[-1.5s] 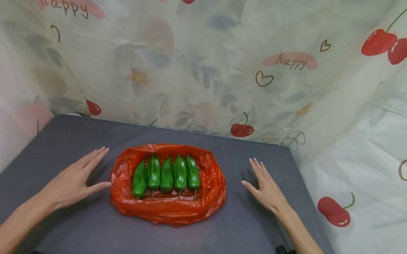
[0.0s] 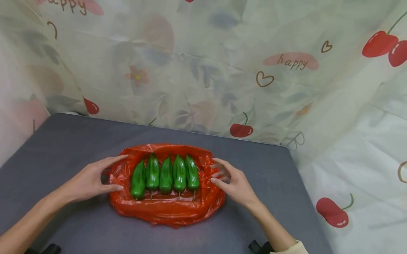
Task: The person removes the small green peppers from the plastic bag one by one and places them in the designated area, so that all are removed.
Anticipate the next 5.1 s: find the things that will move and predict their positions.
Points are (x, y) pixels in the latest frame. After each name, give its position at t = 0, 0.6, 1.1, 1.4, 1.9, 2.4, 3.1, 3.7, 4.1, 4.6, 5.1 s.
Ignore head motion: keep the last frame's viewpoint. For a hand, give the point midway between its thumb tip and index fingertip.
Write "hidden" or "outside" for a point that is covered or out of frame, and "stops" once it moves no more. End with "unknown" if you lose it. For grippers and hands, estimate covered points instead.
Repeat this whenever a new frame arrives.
small green pepper: (192, 174) (192, 174) (192, 174) (192, 174) (191, 174) (192, 174) (194, 170) (202, 169) (213, 170) (226, 168) (233, 162)
right hand: (211, 168) (198, 170) (196, 171) (192, 172) (188, 175) (190, 174) (193, 172) (202, 173) (214, 174) (227, 172) (233, 166)

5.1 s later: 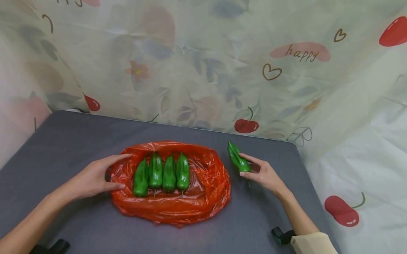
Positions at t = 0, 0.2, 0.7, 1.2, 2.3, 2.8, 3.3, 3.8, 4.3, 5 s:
small green pepper: (238, 159) (240, 157) (241, 152) (239, 150) stops
right hand: (238, 163) (239, 160) (240, 153) (237, 151) (242, 152) (244, 154) (238, 157) (230, 161) (220, 165) (205, 168)

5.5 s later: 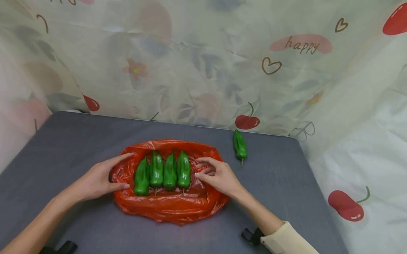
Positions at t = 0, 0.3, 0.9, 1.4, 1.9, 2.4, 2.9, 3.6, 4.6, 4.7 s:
small green pepper: (184, 171) (184, 171) (184, 171) (184, 170) (184, 170) (184, 169) (186, 167) (193, 165) (216, 160) (217, 161)
right hand: (196, 167) (193, 166) (185, 168) (182, 167) (181, 170) (183, 170) (187, 169) (194, 168) (217, 163) (218, 164)

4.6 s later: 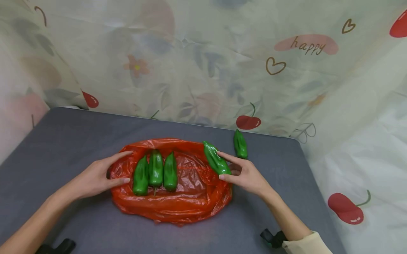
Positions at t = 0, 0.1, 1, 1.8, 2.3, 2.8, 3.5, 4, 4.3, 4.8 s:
small green pepper: (217, 161) (218, 162) (243, 153) (253, 148) (255, 145) (256, 142) (253, 144) stops
right hand: (218, 164) (219, 164) (243, 157) (250, 149) (253, 146) (254, 143) (252, 145) (251, 146) (252, 146) (258, 146)

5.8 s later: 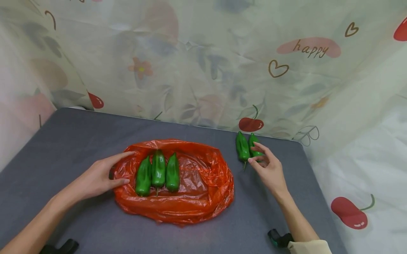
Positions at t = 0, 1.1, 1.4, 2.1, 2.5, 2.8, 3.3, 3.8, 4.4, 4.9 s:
right hand: (250, 150) (223, 161) (216, 164) (197, 168) (189, 171) (181, 174) (176, 174) (172, 174) (173, 173) (177, 171)

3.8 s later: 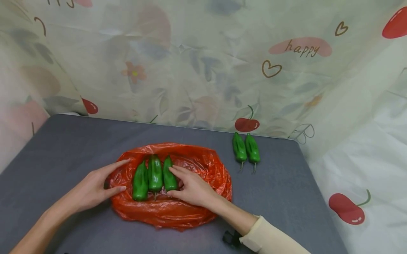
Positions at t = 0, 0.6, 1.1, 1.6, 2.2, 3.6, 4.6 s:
small green pepper: (169, 176) (171, 175) (174, 173) (177, 170) (185, 166) (210, 164) (234, 160)
right hand: (169, 177) (170, 176) (175, 174) (179, 170) (187, 169) (214, 167) (236, 165)

